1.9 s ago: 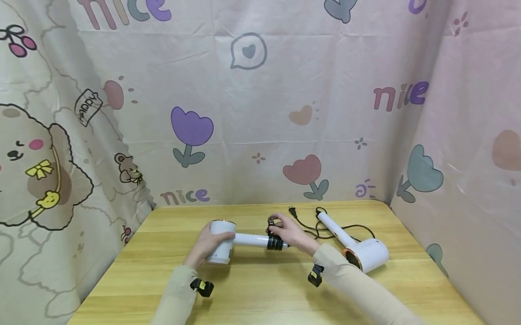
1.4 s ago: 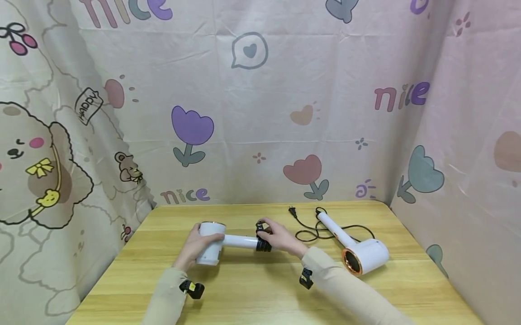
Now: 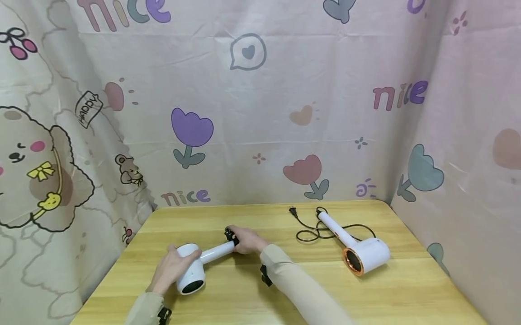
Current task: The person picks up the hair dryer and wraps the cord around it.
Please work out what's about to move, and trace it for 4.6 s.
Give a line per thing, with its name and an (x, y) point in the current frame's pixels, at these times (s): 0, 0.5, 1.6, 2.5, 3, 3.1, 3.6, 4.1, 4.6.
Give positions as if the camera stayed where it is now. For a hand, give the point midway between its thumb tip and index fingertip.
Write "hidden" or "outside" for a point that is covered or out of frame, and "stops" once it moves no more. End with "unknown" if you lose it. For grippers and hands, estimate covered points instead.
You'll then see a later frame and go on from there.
white hair dryer: (204, 259) (204, 259) (189, 252) stops
white hair dryer with copper ring: (353, 244) (353, 244) (353, 244) (353, 244) (354, 243) (352, 242) (349, 242) (341, 226) (325, 218)
left hand: (181, 254) (179, 254) (164, 247) (216, 233) (227, 231) (229, 232) (237, 238) (253, 230) (262, 201)
right hand: (224, 241) (222, 245) (246, 242) (319, 232) (349, 242) (350, 241) (361, 236) (357, 223) (338, 212)

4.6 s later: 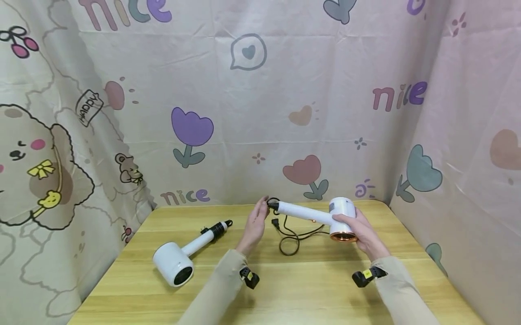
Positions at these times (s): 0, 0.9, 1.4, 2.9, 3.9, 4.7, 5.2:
white hair dryer with copper ring: (324, 218) (318, 209) (323, 214) (326, 206) (332, 216) (336, 203) (331, 213)
left hand: (262, 201) (272, 218) (278, 223) (278, 222) (280, 210) (284, 226) (279, 222)
right hand: (337, 212) (333, 196) (331, 202) (339, 191) (341, 201) (350, 193) (341, 198)

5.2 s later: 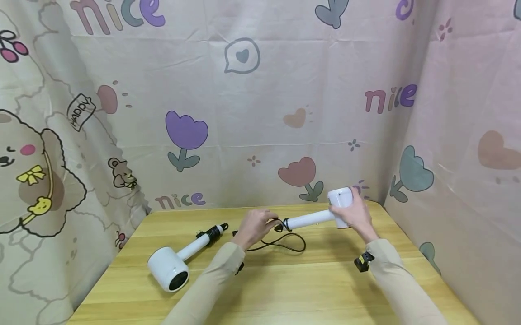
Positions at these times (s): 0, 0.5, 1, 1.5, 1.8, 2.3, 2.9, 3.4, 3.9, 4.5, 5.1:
white hair dryer with copper ring: (326, 214) (327, 218) (329, 220) (335, 210) (337, 207) (333, 210) (333, 219) (335, 219) (335, 213) (332, 212) (329, 218)
left hand: (275, 224) (269, 209) (272, 215) (277, 222) (284, 225) (281, 224) (276, 213) (274, 216) (280, 229) (283, 236) (275, 229)
right hand: (336, 199) (334, 202) (335, 204) (344, 201) (351, 197) (344, 194) (339, 203) (343, 206) (345, 204) (347, 200) (341, 201)

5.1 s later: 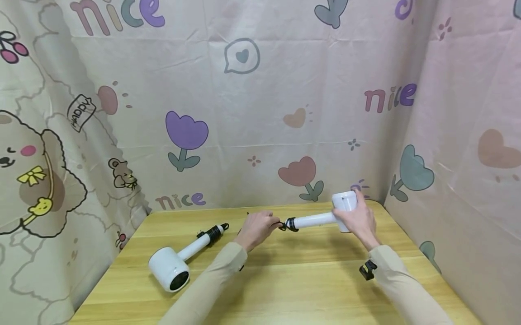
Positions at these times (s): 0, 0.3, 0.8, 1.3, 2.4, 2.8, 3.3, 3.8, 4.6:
white hair dryer with copper ring: (330, 218) (327, 220) (327, 225) (334, 230) (335, 217) (334, 215) (329, 222) (332, 227) (337, 219)
left hand: (275, 229) (275, 224) (273, 219) (273, 222) (286, 235) (283, 233) (277, 223) (276, 219) (278, 234)
right hand: (341, 200) (336, 202) (334, 206) (341, 213) (351, 207) (351, 202) (339, 203) (340, 207) (348, 209)

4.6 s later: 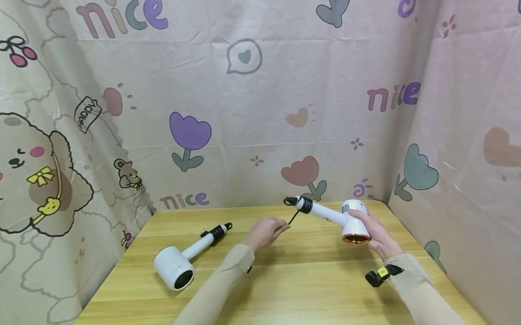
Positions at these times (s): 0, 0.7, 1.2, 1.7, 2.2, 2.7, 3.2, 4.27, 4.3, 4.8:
white hair dryer with copper ring: (339, 218) (337, 215) (330, 220) (329, 230) (335, 232) (337, 223) (335, 219) (332, 220) (332, 220) (325, 230)
left hand: (281, 233) (288, 236) (284, 226) (277, 221) (271, 222) (273, 228) (279, 239) (284, 228) (284, 227) (278, 217)
right hand: (351, 209) (354, 202) (342, 203) (335, 210) (342, 212) (345, 212) (344, 213) (346, 207) (345, 207) (333, 210)

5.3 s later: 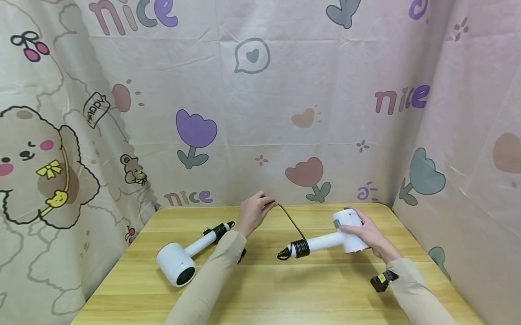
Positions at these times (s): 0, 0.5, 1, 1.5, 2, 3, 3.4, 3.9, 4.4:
white hair dryer with copper ring: (336, 237) (339, 234) (335, 228) (335, 224) (337, 223) (321, 230) (321, 230) (328, 230) (336, 237)
left hand: (272, 206) (268, 203) (277, 223) (286, 232) (288, 231) (286, 216) (289, 212) (303, 227) (308, 244)
right hand: (340, 218) (341, 227) (337, 227) (340, 224) (353, 217) (331, 213) (332, 213) (339, 213) (350, 219)

